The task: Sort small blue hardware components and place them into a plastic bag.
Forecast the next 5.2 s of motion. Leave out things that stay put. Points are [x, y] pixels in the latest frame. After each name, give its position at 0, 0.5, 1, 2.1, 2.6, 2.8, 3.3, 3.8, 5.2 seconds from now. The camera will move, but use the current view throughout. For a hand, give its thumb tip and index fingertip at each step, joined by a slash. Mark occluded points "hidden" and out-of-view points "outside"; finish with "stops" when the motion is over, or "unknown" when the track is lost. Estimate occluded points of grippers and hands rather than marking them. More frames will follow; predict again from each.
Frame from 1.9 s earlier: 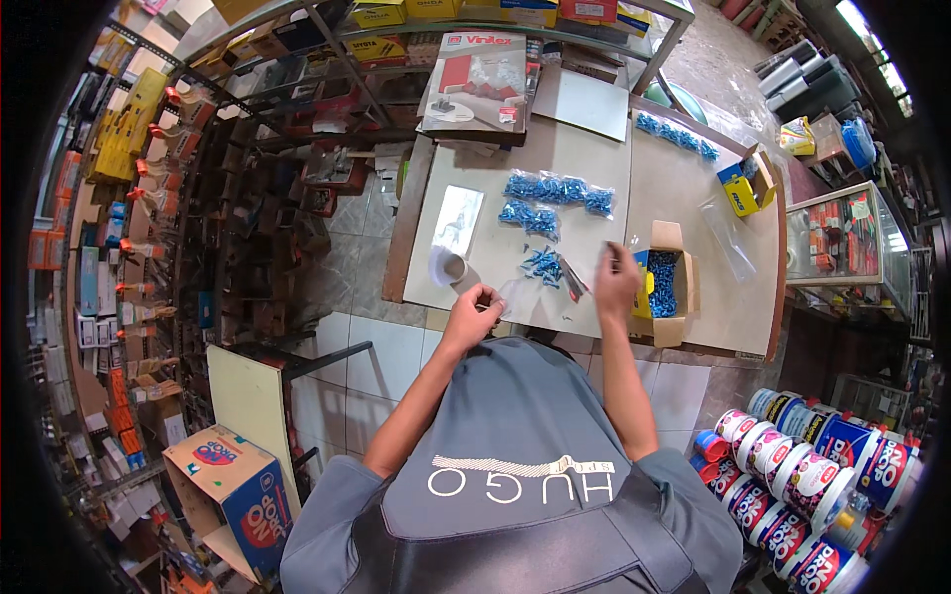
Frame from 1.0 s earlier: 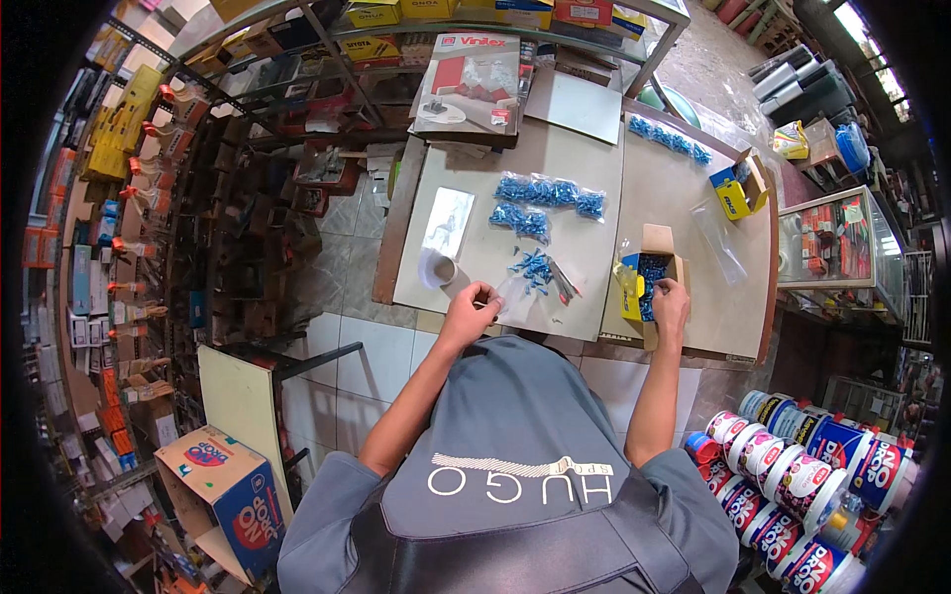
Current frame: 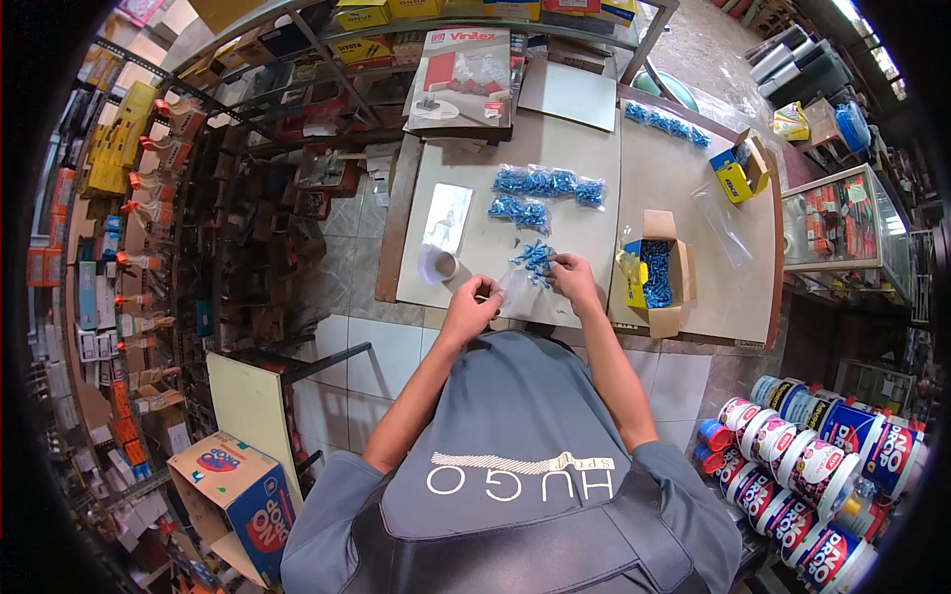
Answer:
pinch of blue screws: hidden hidden [655, 278] [666, 275] [674, 266] [665, 262] [548, 265] hidden hidden
right hand: [554, 263]/[548, 260] [646, 260]/[647, 247] [652, 280]/[656, 269] [664, 272]/[667, 270] [677, 264]/[676, 262] [668, 261]/[665, 260] [546, 269]/[547, 263] [650, 257]/[652, 248] [601, 256]/[599, 246]

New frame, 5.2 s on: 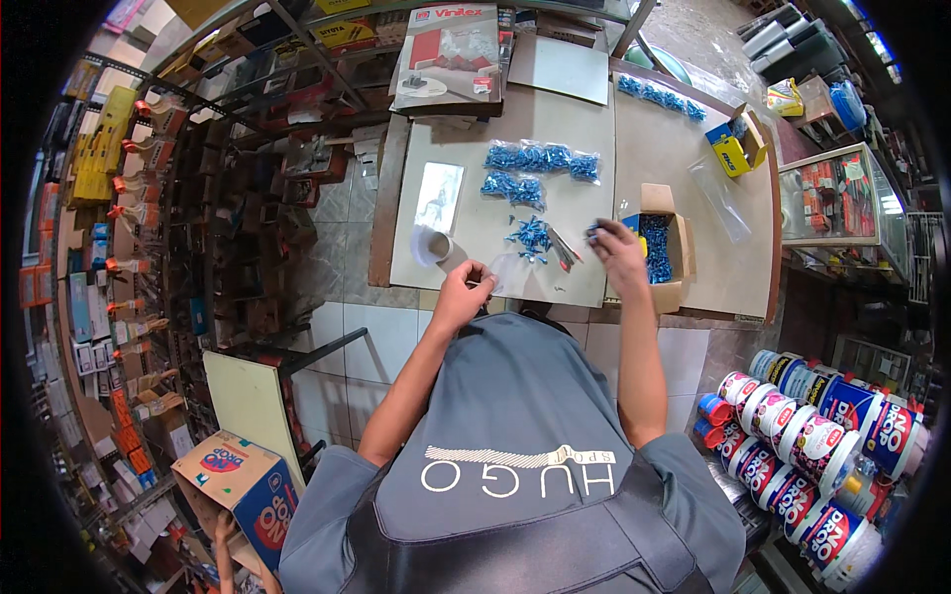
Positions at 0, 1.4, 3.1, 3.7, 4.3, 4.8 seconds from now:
pinch of blue screws: hidden hidden hidden [670, 252] [553, 241] hidden
right hand: [600, 232]/[597, 221] [660, 254]/[668, 246] [647, 251]/[652, 240] [672, 246]/[671, 241] [561, 239]/[552, 232] [644, 233]/[648, 218]

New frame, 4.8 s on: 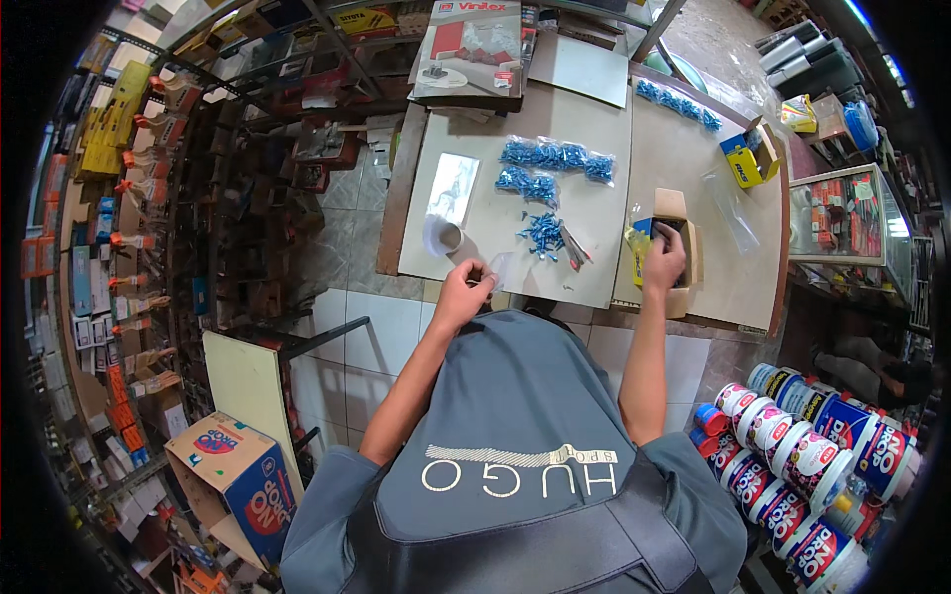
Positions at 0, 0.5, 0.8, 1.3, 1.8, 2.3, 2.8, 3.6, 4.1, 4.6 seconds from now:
small clear plastic bag: [508, 269] [515, 269] [513, 269] [512, 270] [506, 273] [510, 276] [513, 279] [532, 275] [533, 272] [535, 267]
pinch of blue screws: hidden [663, 254] [667, 243] [570, 239] [556, 237] hidden hidden hidden hidden hidden
pinch of blue screws: hidden hidden hidden hidden hidden hidden hidden [671, 255] [632, 239] [562, 231]
left hand: [496, 276]/[490, 278] [503, 275]/[497, 276] [502, 276]/[496, 278] [498, 277]/[491, 279] [493, 282]/[486, 284] [497, 286]/[491, 287] [501, 287]/[495, 288] [519, 281]/[511, 282] [522, 275]/[514, 276] [525, 269]/[518, 271]
right hand: [654, 237]/[659, 222] [661, 258]/[664, 251] [671, 244]/[672, 236] [575, 235]/[572, 228] [561, 231]/[559, 225] [587, 226]/[581, 222] [663, 254]/[665, 235] [673, 249]/[672, 244] [636, 234]/[632, 228] [570, 231]/[566, 225]

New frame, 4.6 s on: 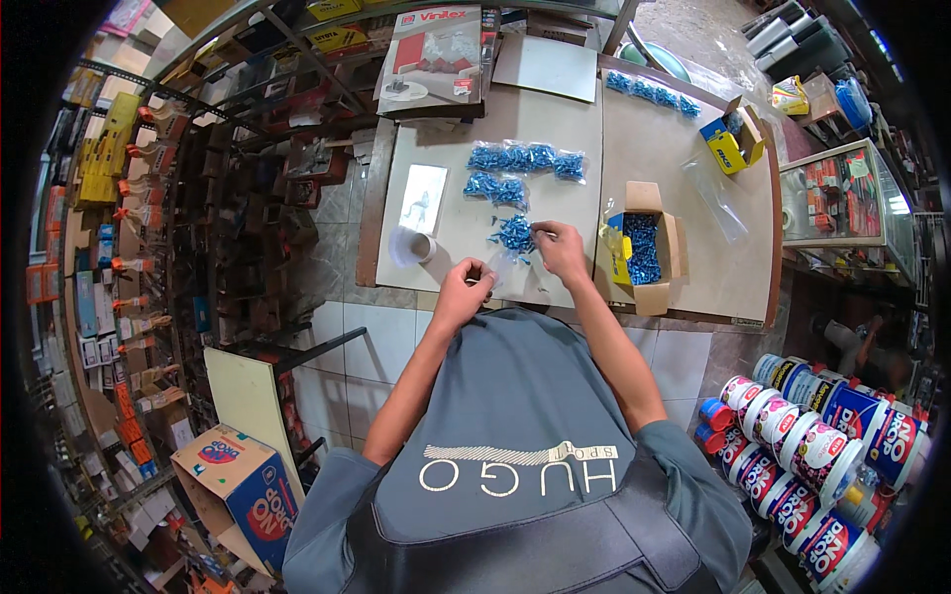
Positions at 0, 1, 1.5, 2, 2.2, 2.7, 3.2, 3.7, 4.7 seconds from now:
small clear plastic bag: [505, 272] [514, 277] [502, 279] [485, 278] [487, 278] [488, 275] [486, 274] [485, 268] [479, 267]
pinch of blue screws: hidden [650, 251] [577, 248] hidden hidden hidden hidden hidden hidden
pinch of blue screws: hidden hidden hidden hidden hidden [650, 254] [661, 249] [539, 241] hidden
left hand: [495, 274]/[489, 277] [502, 279]/[496, 280] [487, 283]/[482, 284] [473, 284]/[469, 285] [474, 284]/[469, 285] [475, 278]/[471, 280] [473, 278]/[469, 279] [475, 273]/[470, 274] [466, 272]/[462, 273]
right hand: [542, 232]/[538, 227] [645, 250]/[648, 245] [577, 242]/[578, 236] [599, 227]/[599, 218] [647, 248]/[651, 233] [649, 252]/[652, 247] [660, 246]/[661, 238] [542, 242]/[538, 240] [534, 225]/[528, 213]

